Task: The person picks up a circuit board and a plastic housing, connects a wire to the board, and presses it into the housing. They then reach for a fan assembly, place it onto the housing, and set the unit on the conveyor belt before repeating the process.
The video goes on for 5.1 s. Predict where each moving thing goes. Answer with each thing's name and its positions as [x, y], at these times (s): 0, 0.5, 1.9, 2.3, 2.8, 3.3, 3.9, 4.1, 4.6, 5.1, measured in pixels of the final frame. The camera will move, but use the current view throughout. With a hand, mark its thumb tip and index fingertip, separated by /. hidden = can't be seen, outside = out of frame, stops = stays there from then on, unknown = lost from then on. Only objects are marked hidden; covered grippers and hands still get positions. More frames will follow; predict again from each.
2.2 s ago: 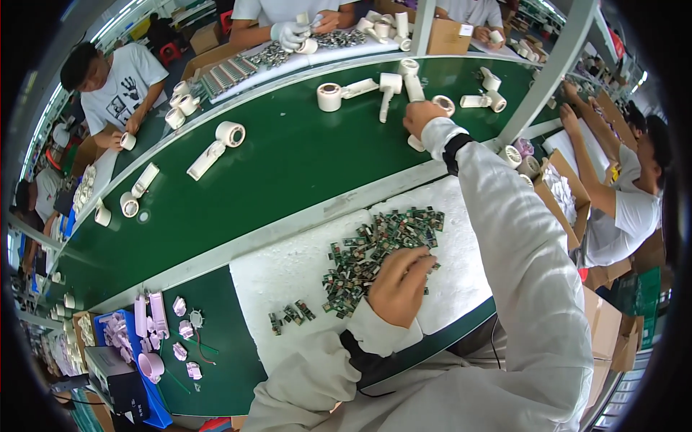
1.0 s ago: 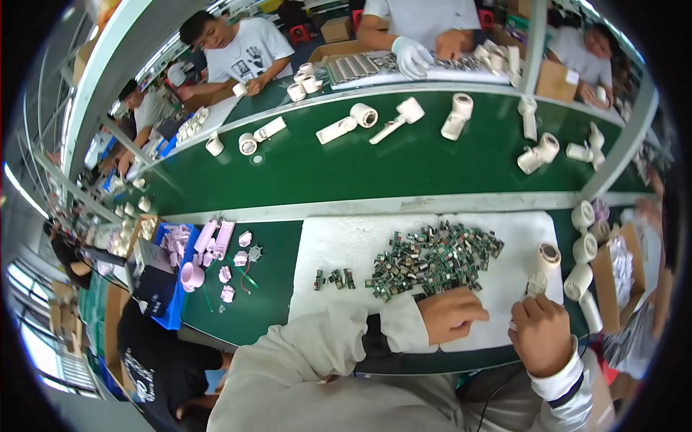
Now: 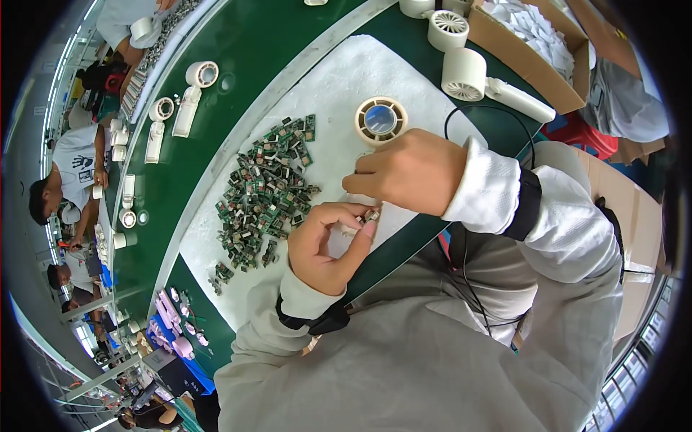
cream fan housing: [377, 146] [369, 164] [360, 190] [366, 206] [343, 200] [369, 202] [361, 208] [354, 208] [357, 200] [358, 206]
small green circuit board: [369, 215] [345, 191] [348, 192] [354, 201] [341, 186] [362, 185] [346, 193] [341, 193] [352, 193] [354, 188]
left hand: [368, 233]/[357, 222] [346, 208]/[337, 185] [345, 213]/[342, 191] [351, 218]/[352, 202] [339, 205]/[336, 181] [353, 203]/[352, 180] [344, 210]/[343, 184] [340, 211]/[338, 185] [350, 211]/[348, 185] [350, 202]/[350, 176]
right hand: [377, 190]/[369, 183] [366, 171]/[364, 160] [366, 186]/[356, 176] [368, 206]/[357, 196] [359, 203]/[341, 192] [384, 190]/[377, 182] [376, 194]/[361, 186] [374, 193]/[358, 185] [372, 202]/[366, 192] [378, 208]/[371, 197]

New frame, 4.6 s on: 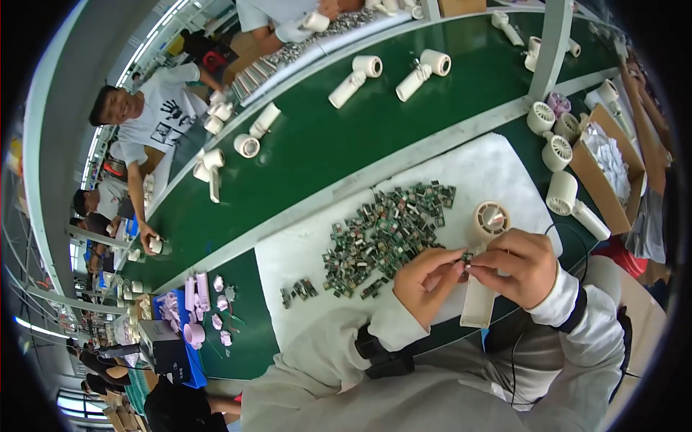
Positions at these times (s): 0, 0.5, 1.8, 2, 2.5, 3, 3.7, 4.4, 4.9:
cream fan housing: [483, 265] [481, 269] [486, 263] [486, 264] [486, 260] [439, 100] [495, 47] stops
small green circuit board: [467, 259] [467, 256] [453, 253] [460, 261] [476, 248] [441, 77] hidden hidden hidden
cream fan housing: [355, 80] [355, 80] [355, 80] [355, 80] [355, 80] [355, 80] [431, 110] [525, 169] [502, 218]
left hand: [458, 273]/[463, 253] [457, 266]/[464, 246] [443, 266]/[448, 248] [447, 273]/[455, 251] [456, 273]/[462, 252] [425, 246]/[427, 237] [436, 242]/[429, 219] [430, 239]/[439, 215] [458, 274]/[475, 264]
right hand: [481, 271]/[483, 261] [483, 277]/[482, 267] [475, 261]/[475, 255] [477, 270]/[477, 263] [500, 252]/[497, 238] [451, 88]/[457, 88] [447, 57]/[448, 57] [563, 154]/[566, 143] [524, 247]/[531, 248]

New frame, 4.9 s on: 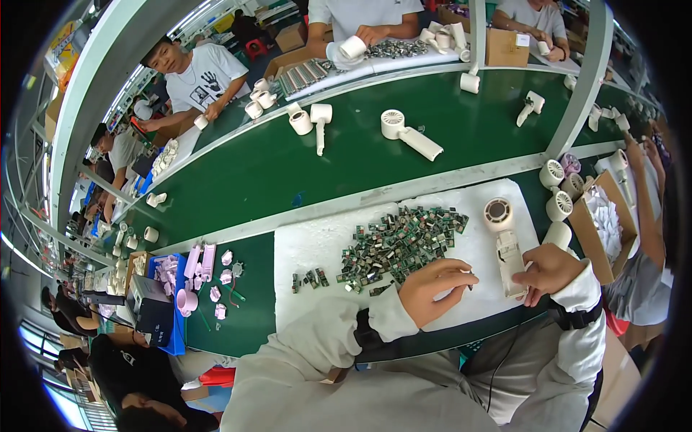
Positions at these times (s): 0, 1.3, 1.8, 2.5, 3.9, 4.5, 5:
cream fan housing: [505, 246] [498, 247] [497, 256] [500, 260] [496, 278] [494, 285] [482, 283]
small green circuit board: [468, 281] hidden [473, 280] [474, 270] [478, 269] [480, 280] [465, 273]
left hand: [458, 290]/[476, 282] [475, 276]/[470, 268] [468, 292]/[464, 276] [470, 281]/[473, 264] [466, 278]/[473, 261] [472, 288]/[482, 273] [462, 284]/[471, 270]
right hand: [517, 279]/[523, 282] [491, 255]/[489, 249] [494, 262]/[490, 250] [497, 259]/[496, 255] [492, 275]/[492, 269] [493, 283]/[494, 278] [487, 278]/[486, 272]

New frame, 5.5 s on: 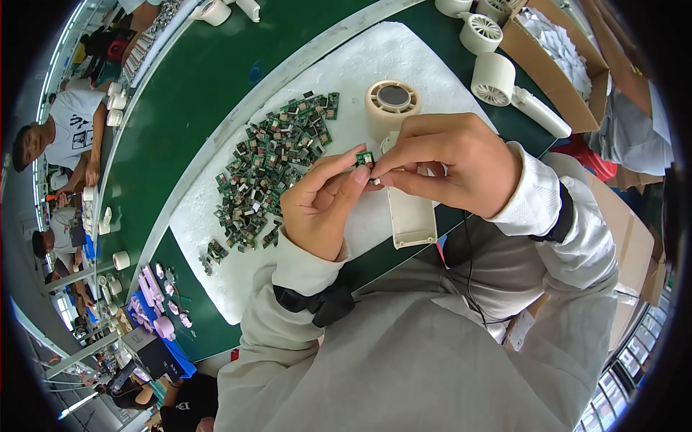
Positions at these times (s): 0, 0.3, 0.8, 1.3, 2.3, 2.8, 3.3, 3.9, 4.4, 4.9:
cream fan housing: [402, 167] [405, 168] [398, 165] [396, 171] [392, 172] [396, 31] [167, 44] stops
small green circuit board: [365, 160] [368, 158] [364, 157] [365, 161] [379, 143] [314, 46] outside stops
cream fan housing: [248, 8] [248, 8] [248, 8] [248, 8] [248, 8] [248, 8] [248, 8] [248, 8] outside hidden
left hand: [360, 180]/[360, 152] [361, 177]/[360, 149] [359, 176]/[353, 147] [358, 179]/[354, 152] [371, 168]/[365, 135] [329, 148]/[320, 132] [329, 147]/[324, 130] [345, 141]/[346, 136] [362, 150]/[365, 144] [351, 149]/[353, 140]
right hand: [399, 180]/[385, 171] [395, 179]/[383, 168] [392, 152]/[393, 141] [399, 150]/[394, 139] [400, 152]/[398, 140] [427, 13]/[418, 19] outside outside outside unknown

